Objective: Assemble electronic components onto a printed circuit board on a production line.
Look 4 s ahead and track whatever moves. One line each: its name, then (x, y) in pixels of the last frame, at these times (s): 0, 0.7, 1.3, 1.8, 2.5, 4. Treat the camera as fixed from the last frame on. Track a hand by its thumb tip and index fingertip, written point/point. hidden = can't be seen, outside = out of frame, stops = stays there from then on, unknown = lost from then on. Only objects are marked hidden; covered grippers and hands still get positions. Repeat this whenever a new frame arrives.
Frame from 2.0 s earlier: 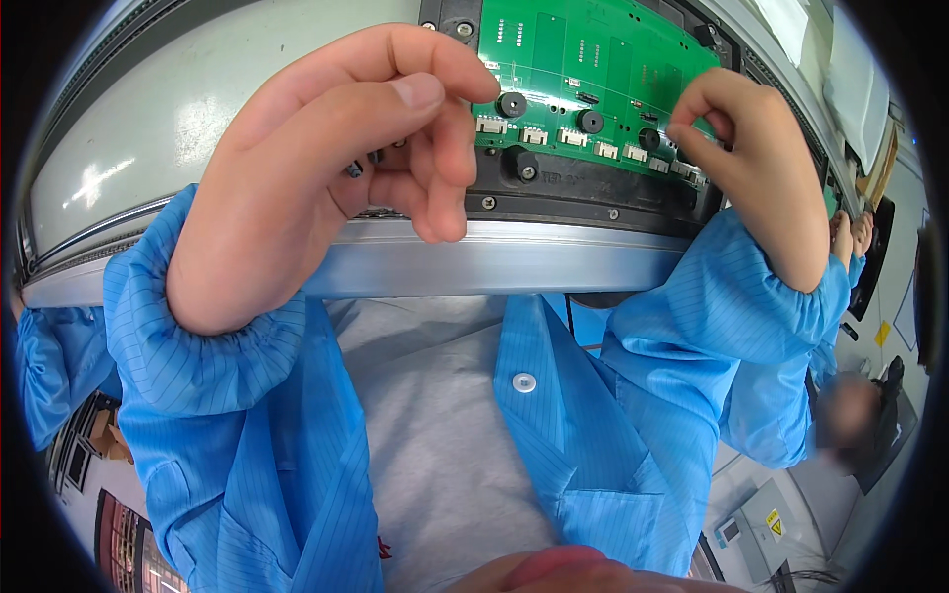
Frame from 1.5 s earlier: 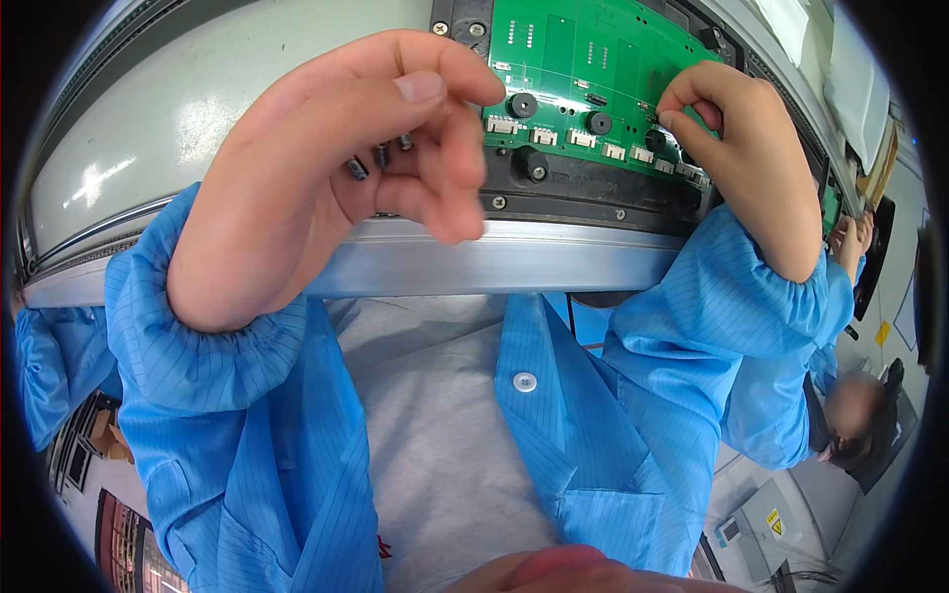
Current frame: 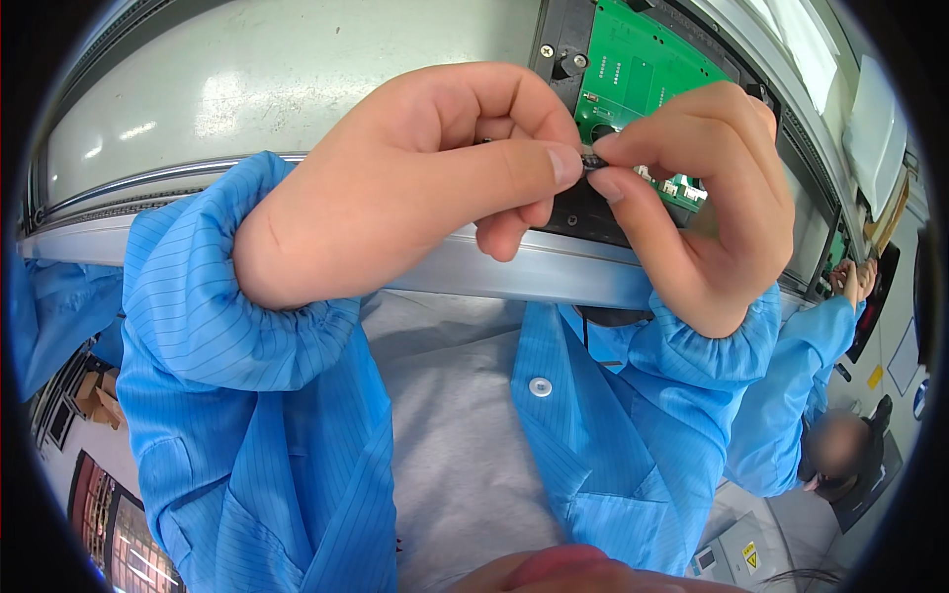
small black capacitor: (592, 162) (615, 107) (623, 111) (626, 110) (631, 110) hidden
left hand: (561, 145)/(573, 161) (536, 68)/(568, 132) (540, 70)/(573, 130) (538, 67)/(575, 130) (518, 53)/(560, 100) unknown
right hand: (620, 176)/(621, 145) (642, 120)/(643, 114) (652, 123)/(654, 118) unknown

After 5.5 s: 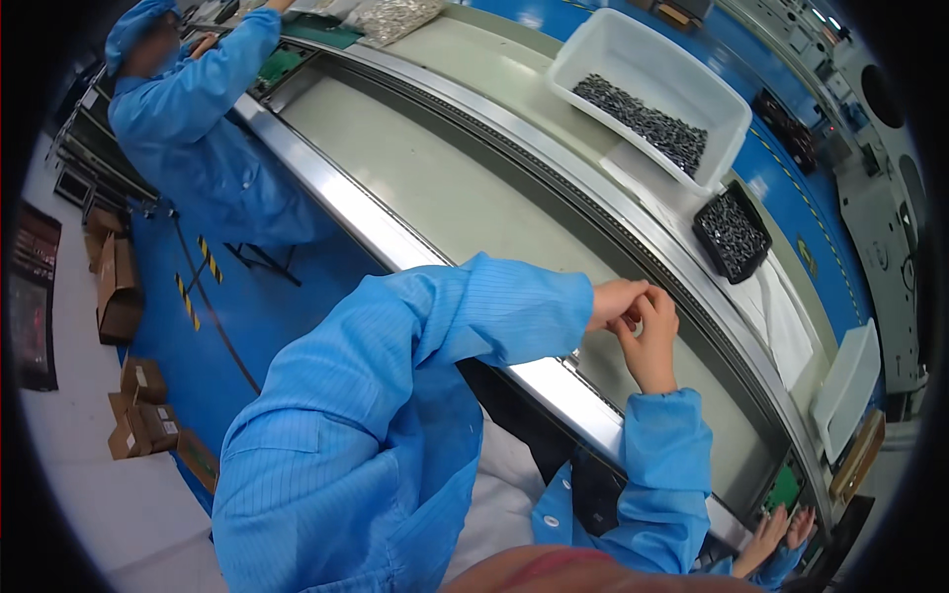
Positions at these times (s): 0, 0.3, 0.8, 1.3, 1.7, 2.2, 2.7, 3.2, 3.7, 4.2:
right hand: (621, 320)/(630, 302) (632, 325)/(635, 308) (654, 313)/(652, 307) (656, 316)/(654, 308) (746, 279)/(747, 270) (737, 250)/(736, 248) (734, 251)/(732, 249) (731, 250)/(730, 249) (730, 246)/(731, 248) (745, 251)/(742, 249)

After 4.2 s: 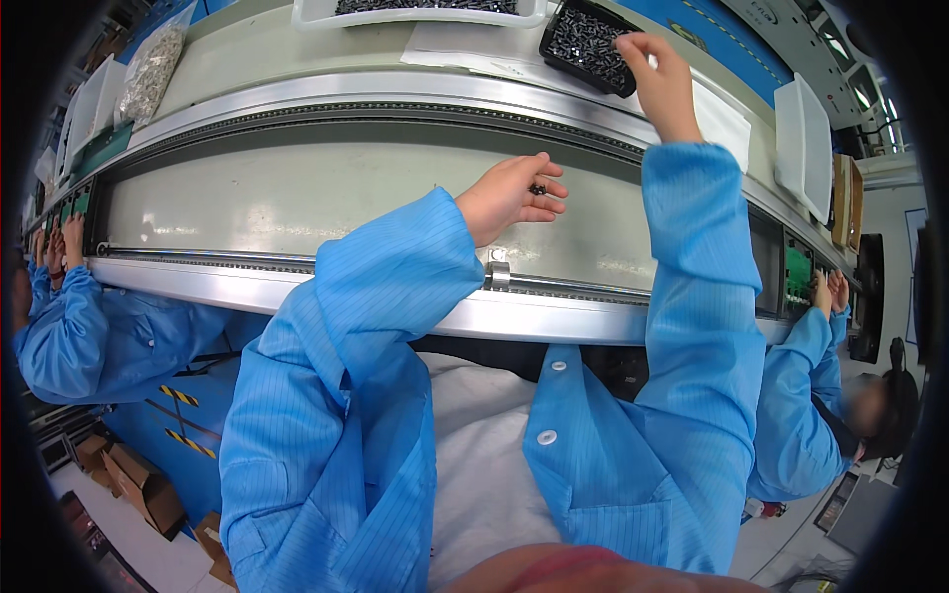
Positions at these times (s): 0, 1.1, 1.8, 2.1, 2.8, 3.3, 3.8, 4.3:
right hand: (622, 53)/(616, 52) (555, 179)/(556, 171) (560, 178)/(560, 171) (562, 181)/(559, 172) stops

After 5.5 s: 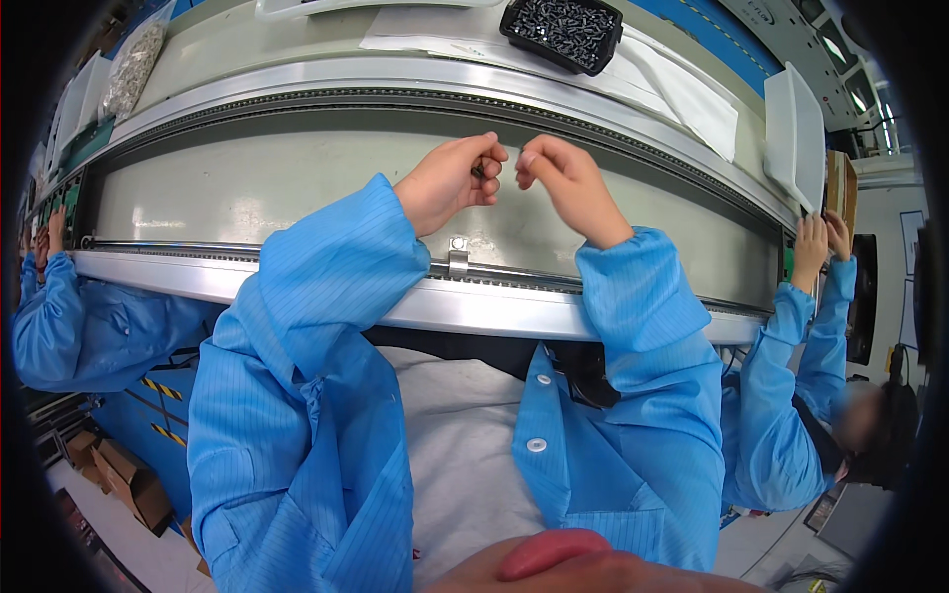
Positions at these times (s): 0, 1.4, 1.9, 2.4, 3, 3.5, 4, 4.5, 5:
green circuit board in black carrier: hidden (75, 203) (75, 203) (75, 203) (75, 203) (140, 196) (326, 170) (484, 206) (484, 206)
left hand: (491, 142)/(504, 159) (495, 140)/(511, 161) (495, 140)/(511, 161) (496, 140)/(511, 162) (499, 139)/(509, 161) (182, 202)/(169, 213) (454, 224)/(424, 226) (516, 184)/(516, 203) (508, 170)/(512, 177)
right hand: (532, 157)/(521, 169) (566, 130)/(548, 132) (568, 127)/(551, 134) (574, 127)/(556, 135) (561, 129)/(546, 135) (536, 152)/(531, 158) (546, 161)/(534, 160) (547, 180)/(534, 177) (524, 176)/(508, 171)

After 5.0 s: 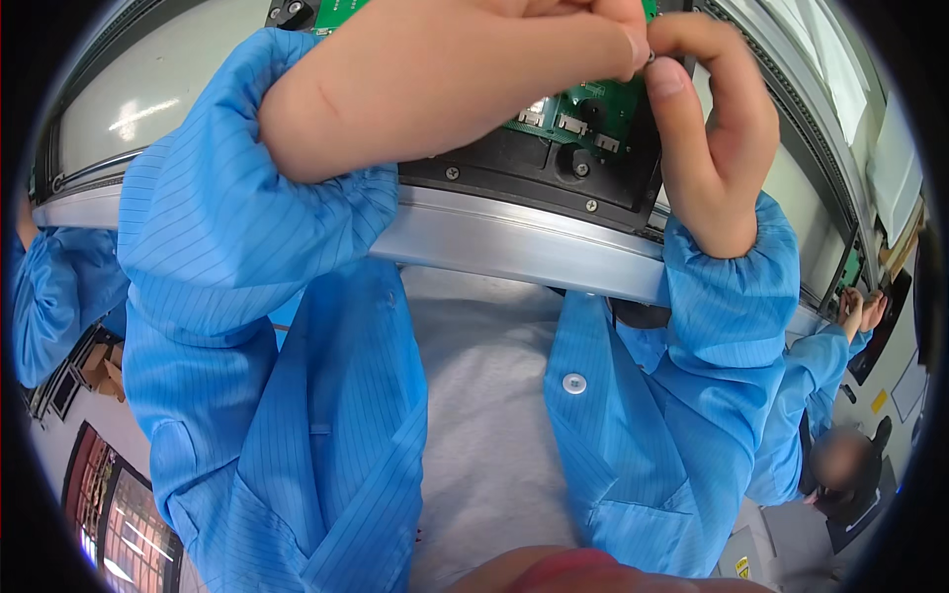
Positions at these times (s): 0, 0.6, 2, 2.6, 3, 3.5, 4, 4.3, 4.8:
handful of small black capacitors: hidden hidden (506, 82) hidden hidden hidden hidden hidden (517, 43)
small black capacitor: (651, 58) (660, 62) (613, 136) (688, 121) (682, 125) (671, 124) (671, 128) (676, 138) hidden
left hand: (634, 57)/(640, 73) (609, 81)/(607, 103) (597, 140)/(606, 144) outside (479, 16)/outside (453, 22)/outside (483, 13)/(467, 13) (486, 18)/outside outside
right hand: (651, 73)/(622, 54) (664, 93)/(671, 79) (633, 151)/(631, 130) (704, 129)/(710, 126) (700, 148)/(704, 141) (694, 132)/(695, 128) (698, 134)/(703, 134) (694, 132)/(704, 122) (736, 127)/(758, 104)

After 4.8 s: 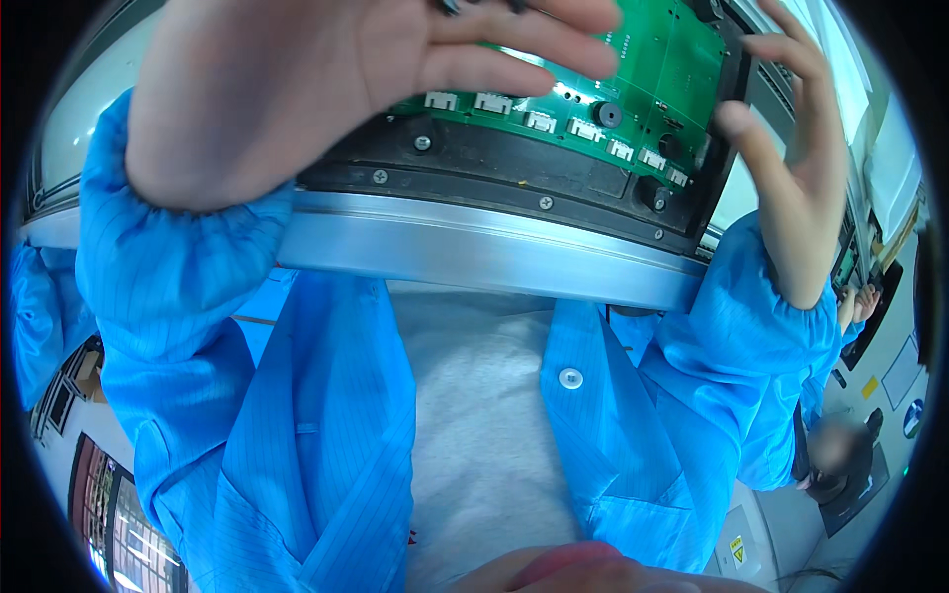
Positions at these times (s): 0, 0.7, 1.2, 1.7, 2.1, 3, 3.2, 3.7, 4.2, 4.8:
handful of small black capacitors: (477, 4) hidden hidden hidden (483, 55) (482, 49) (465, 47) (529, 95) hidden hidden
small black capacitor: hidden (622, 97) (614, 96) (655, 85) (657, 105) (665, 103) (660, 100) hidden hidden hidden
small black capacitor: hidden hidden hidden hidden hidden hidden hidden (570, 88) (639, 103) (639, 103)
left hand: outside (600, 25)/(629, 74) (620, 94)/(619, 114) outside/(602, 30) outside/(634, 43) (567, 6)/(619, 39) outside/(600, 42) outside/(641, 46) (641, 60)/(651, 81) (642, 88)/(646, 81)
right hand: (731, 101)/(755, 78) (608, 106)/(622, 88) (602, 107)/(621, 83) (665, 94)/(675, 88) (666, 110)/(670, 104) (681, 109)/(685, 104) (678, 107)/(682, 97) (599, 101)/(610, 86) (649, 115)/(650, 82) (648, 105)/(654, 74)

